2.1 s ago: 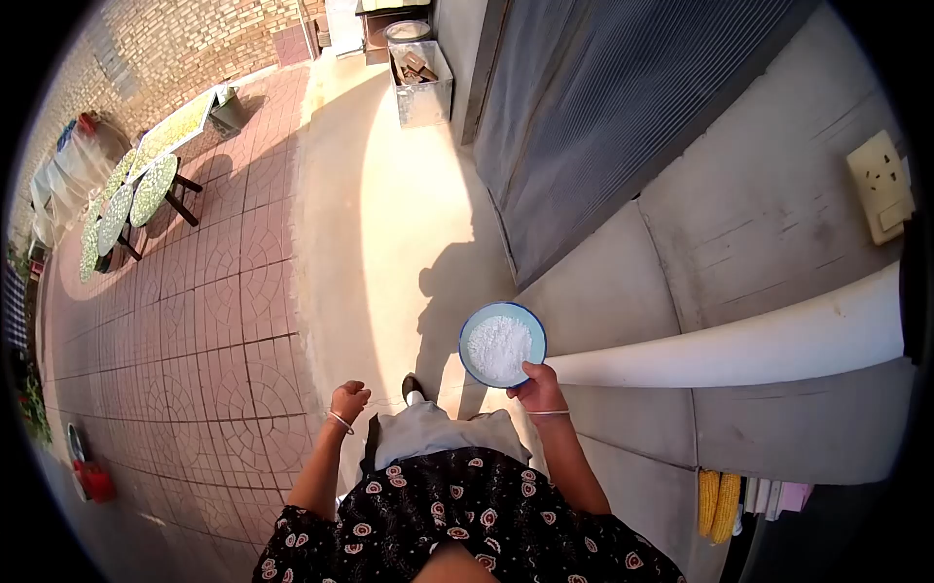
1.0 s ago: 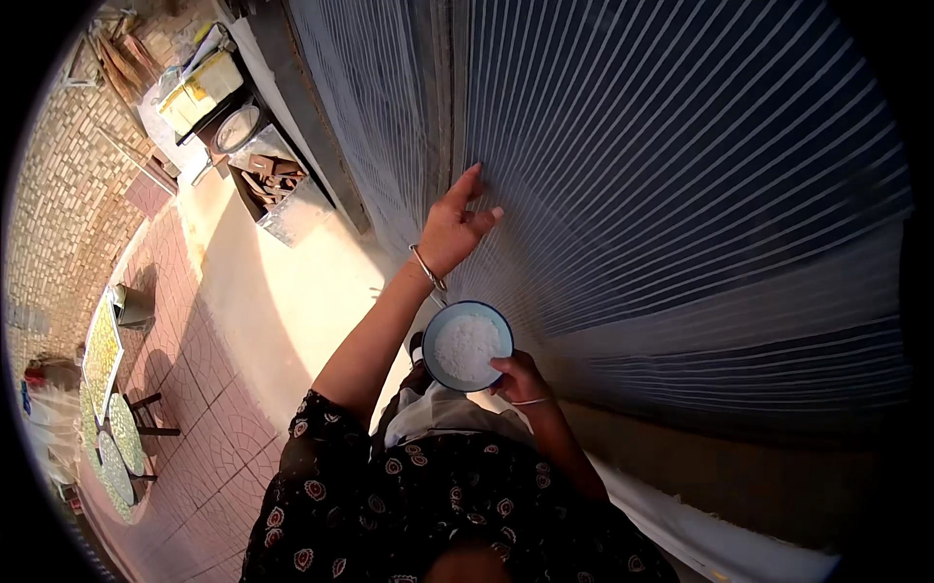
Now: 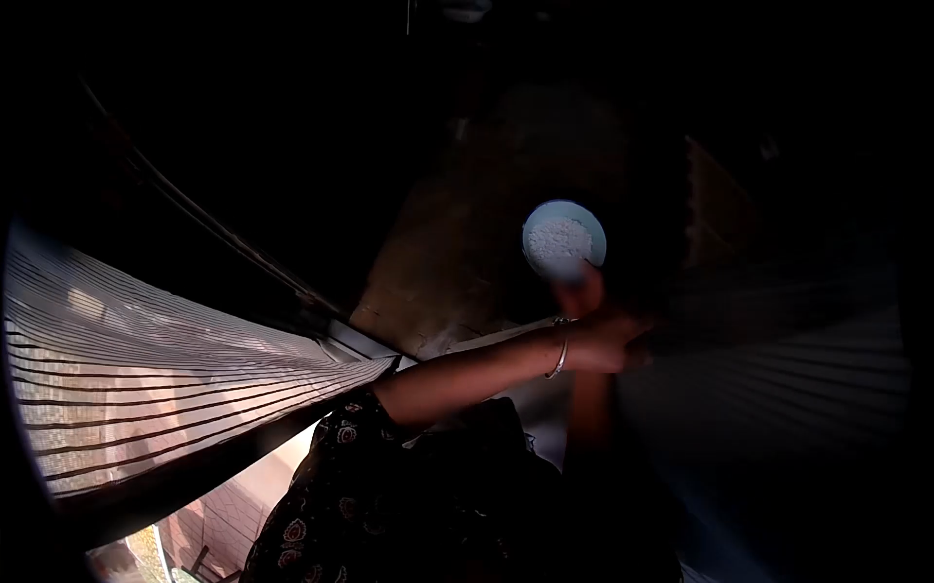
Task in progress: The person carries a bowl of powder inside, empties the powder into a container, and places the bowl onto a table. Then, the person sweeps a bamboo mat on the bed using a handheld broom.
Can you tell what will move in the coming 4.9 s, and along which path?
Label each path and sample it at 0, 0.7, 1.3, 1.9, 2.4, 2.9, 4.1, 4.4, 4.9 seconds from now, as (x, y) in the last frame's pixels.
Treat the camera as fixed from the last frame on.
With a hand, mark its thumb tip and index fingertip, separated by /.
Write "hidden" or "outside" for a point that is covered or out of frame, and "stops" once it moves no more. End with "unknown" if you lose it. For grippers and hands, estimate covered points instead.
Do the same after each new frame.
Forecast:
light blue enamel bowl: (563, 240) (587, 239) (599, 152) (611, 83) (621, 60) (632, 44) (645, 18) (643, 15) (643, 5)
striped mesh door curtain: (759, 364) (527, 335) hidden hidden hidden hidden hidden hidden hidden
left hand: (645, 361)/(658, 322) (425, 204)/(435, 201) (480, 140)/(484, 142) (509, 87)/(511, 87) (552, 54)/(553, 55) (556, 50)/(555, 51) (578, 40)/(576, 40) (587, 26)/(586, 28) (613, 7)/(613, 8)
right hand: (582, 259)/(568, 255) (591, 253)/(589, 252) (606, 159)/(601, 161) (619, 84)/(615, 90) (627, 62)/(622, 66) (637, 46)/(633, 49) (649, 19)/(646, 22) (647, 16)/(644, 18) (647, 5)/(644, 8)

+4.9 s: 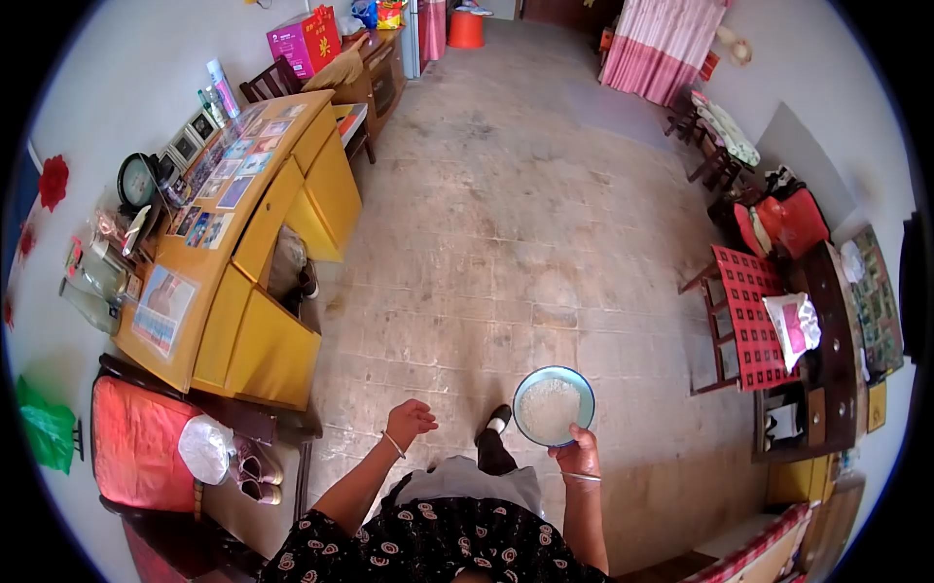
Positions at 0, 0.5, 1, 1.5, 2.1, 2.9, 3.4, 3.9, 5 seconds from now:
light blue enamel bowl: (553, 405) (569, 230) (547, 126) (546, 83) (527, 49) (508, 25) (498, 14) (500, 10) outside
left hand: (426, 418)/(429, 413) (430, 339)/(432, 340) (466, 177)/(463, 177) (473, 150)/(470, 154) (471, 88)/(473, 90) (470, 72)/(466, 73) (466, 40)/(466, 42) (470, 39)/(470, 42) (469, 13)/(469, 13)
right hand: (576, 425)/(562, 420) (590, 236)/(579, 242) (561, 126)/(555, 134) (555, 82)/(552, 89) (534, 47)/(532, 54) (514, 23)/(512, 28) (503, 12)/(501, 16) (504, 8)/(503, 12) outside/(496, 2)

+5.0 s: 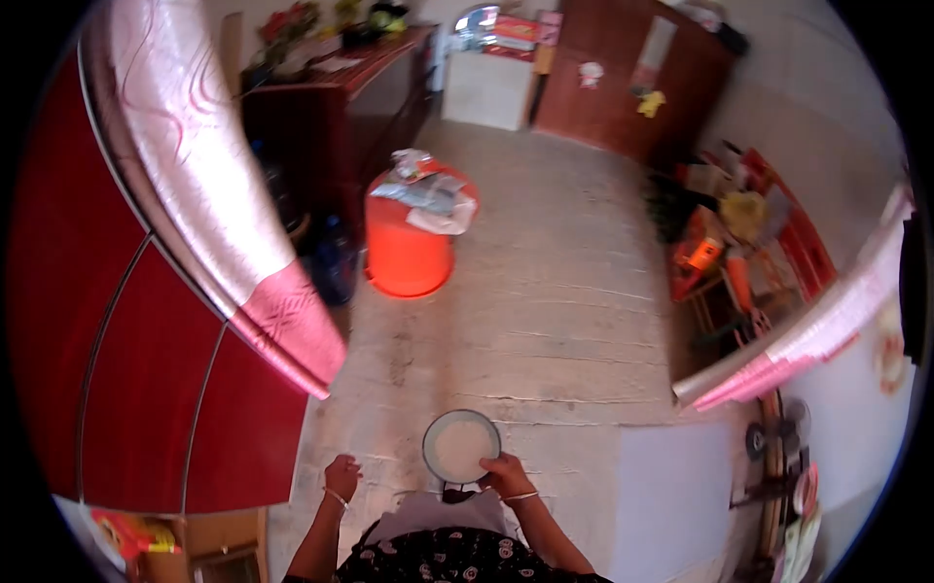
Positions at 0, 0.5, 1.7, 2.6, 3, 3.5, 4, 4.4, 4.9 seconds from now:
light blue enamel bowl: (461, 446) (430, 321) (352, 189) (297, 174) (285, 177) (283, 187) (283, 193) (281, 193) (296, 194)
pink patterned curtain: (212, 204) (212, 204) (181, 209) (166, 240) (144, 287) (149, 275) (146, 262) (215, 238) (215, 238)
white bucket topped with striped cloth and booklet: hidden hidden (209, 241) (209, 241) (209, 241) (205, 260) (205, 278) (210, 280) (217, 281)
left hand: (355, 468)/(355, 461) (347, 366)/(341, 348) (272, 241)/(264, 239) (240, 266)/(245, 270) (220, 308)/(223, 310) (204, 303)/(207, 305) (190, 303)/(197, 305) (190, 295)/(201, 299) (201, 282)/(211, 289)
right hand: (483, 459)/(477, 458) (448, 324)/(443, 329) (363, 178)/(364, 191) (305, 162)/(306, 174) (292, 165)/(294, 176) (291, 175)/(292, 185) (291, 182)/(292, 192) (290, 184)/(291, 196) (305, 186)/(306, 198)

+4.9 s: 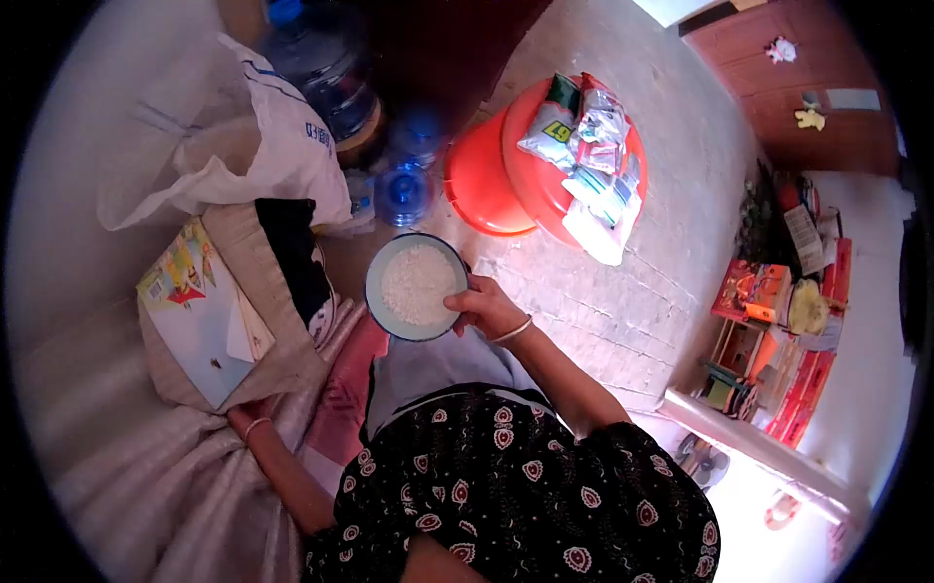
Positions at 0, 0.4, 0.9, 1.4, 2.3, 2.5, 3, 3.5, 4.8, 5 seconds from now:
light blue enamel bowl: (417, 286) (485, 267) (600, 268) (557, 280) (490, 268) (475, 268) (401, 279) (351, 286) (279, 287) (278, 290)
white bucket topped with striped cloth and booklet: (231, 303) (294, 296) (425, 286) (465, 299) (470, 291) (451, 284) stops
round red bucket lid: hidden hidden (263, 278) (263, 278) (263, 278) (263, 278) (256, 286) (257, 285) (226, 290) (223, 291)
left hand: (228, 385)/(240, 371) (269, 376)/(278, 364) (394, 301)/(389, 296) (434, 281)/(424, 273) (420, 289)/(408, 275) (373, 269)/(365, 265) (286, 314)/(285, 316) (280, 319)/(280, 326) (234, 328)/(240, 328) (233, 328)/(239, 328)
right hand: (450, 295)/(439, 289) (517, 280)/(500, 274) (621, 286)/(606, 281) (579, 291)/(565, 290) (508, 271)/(503, 269) (493, 274)/(487, 268) (419, 282)/(414, 269) (366, 284)/(362, 276) (276, 285)/(289, 281) (272, 290)/(285, 280)

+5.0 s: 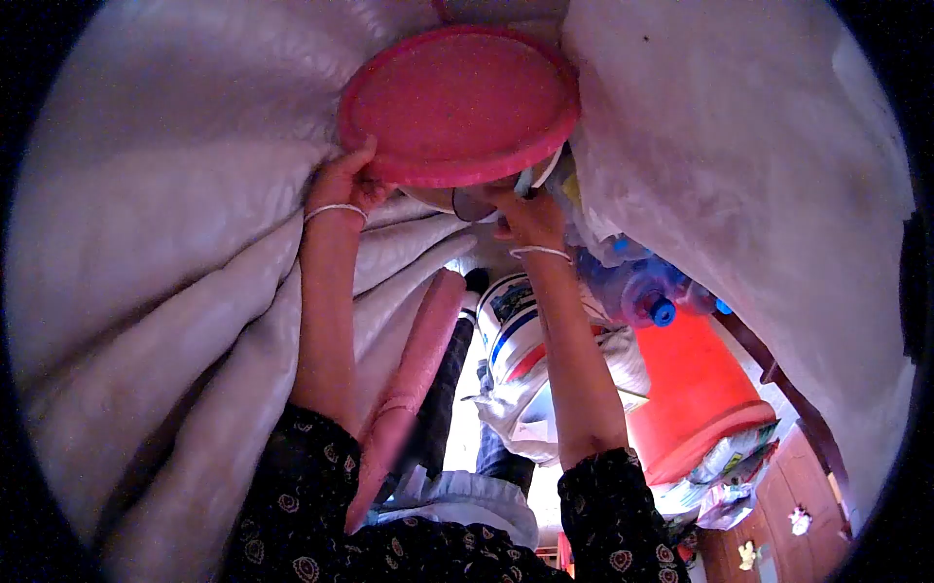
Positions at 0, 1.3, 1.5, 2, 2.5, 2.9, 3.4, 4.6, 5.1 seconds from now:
light blue enamel bowl: (487, 197) (495, 191) (520, 266) (539, 365) (585, 454) (595, 463) (594, 499) outside outside
white bucket topped with striped cloth and booklet: (528, 357) (528, 357) (528, 357) (528, 357) (571, 396) (597, 393) (595, 421) (624, 274) (507, 72)
round red bucket lid: (458, 106) (457, 90) (466, 99) (491, 127) (513, 166) (513, 166) (513, 166) hidden hidden
left hand: (370, 134)/(375, 140) (374, 141)/(378, 140) (393, 166)/(393, 162) (453, 208)/(445, 210) (543, 376)/(557, 329) (552, 371)/(554, 342) (555, 404)/(557, 376) (204, 262)/(240, 151) (274, 64)/(261, 68)
right hand: (486, 190)/(508, 199) (484, 217)/(521, 171) (509, 300)/(559, 256) (525, 398)/(577, 362) (564, 473)/(609, 458) (578, 486)/(618, 468) (582, 522)/(614, 505) outside outside

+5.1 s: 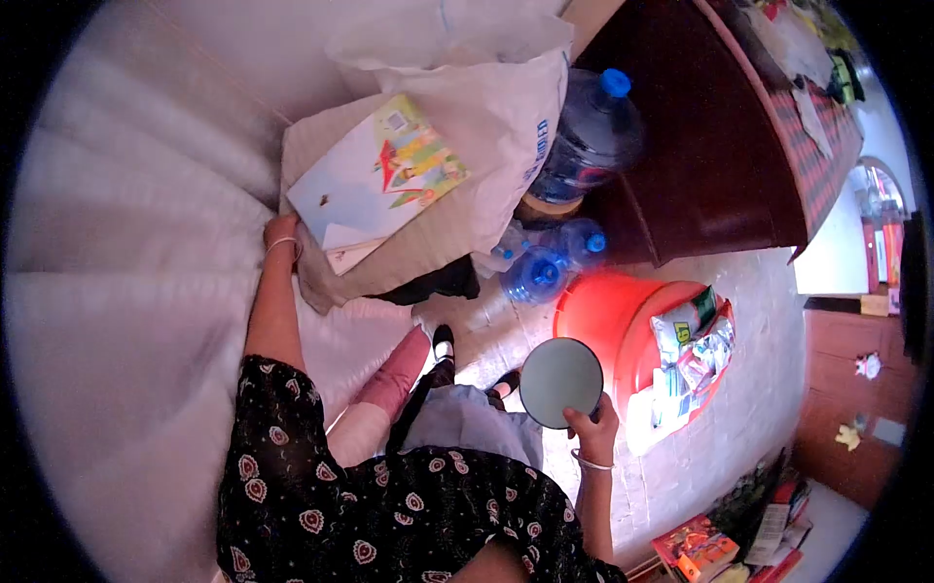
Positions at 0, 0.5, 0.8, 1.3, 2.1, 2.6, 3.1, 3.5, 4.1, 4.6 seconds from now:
light blue enamel bowl: (560, 383) (571, 382) (586, 390) (620, 416) (647, 467) (549, 520) (412, 571) outside (238, 546) (190, 531)
pink patterned curtain: (139, 335) (139, 335) (139, 335) (139, 335) (276, 499) outside outside outside outside hidden
white bucket topped with striped cloth and booklet: (382, 197) (354, 199) (355, 196) (368, 206) (368, 206) (368, 206) hidden hidden hidden hidden
left hand: (293, 218)/(284, 222) (266, 202)/(267, 219) (270, 199)/(264, 214) (385, 220)/(355, 206) (470, 428)/(464, 404) (438, 489)/(425, 472) (425, 538)/(417, 525) outside/(346, 570) (278, 573)/(276, 563) (242, 564)/(243, 558)
right hand: (567, 412)/(582, 391) (575, 412)/(590, 392) (593, 418)/(601, 398) (627, 442)/(624, 426) (649, 500)/(651, 472) (563, 553)/(580, 504) outside/(416, 553) outside/(338, 582) (241, 548)/(239, 542) (189, 530)/(191, 526)

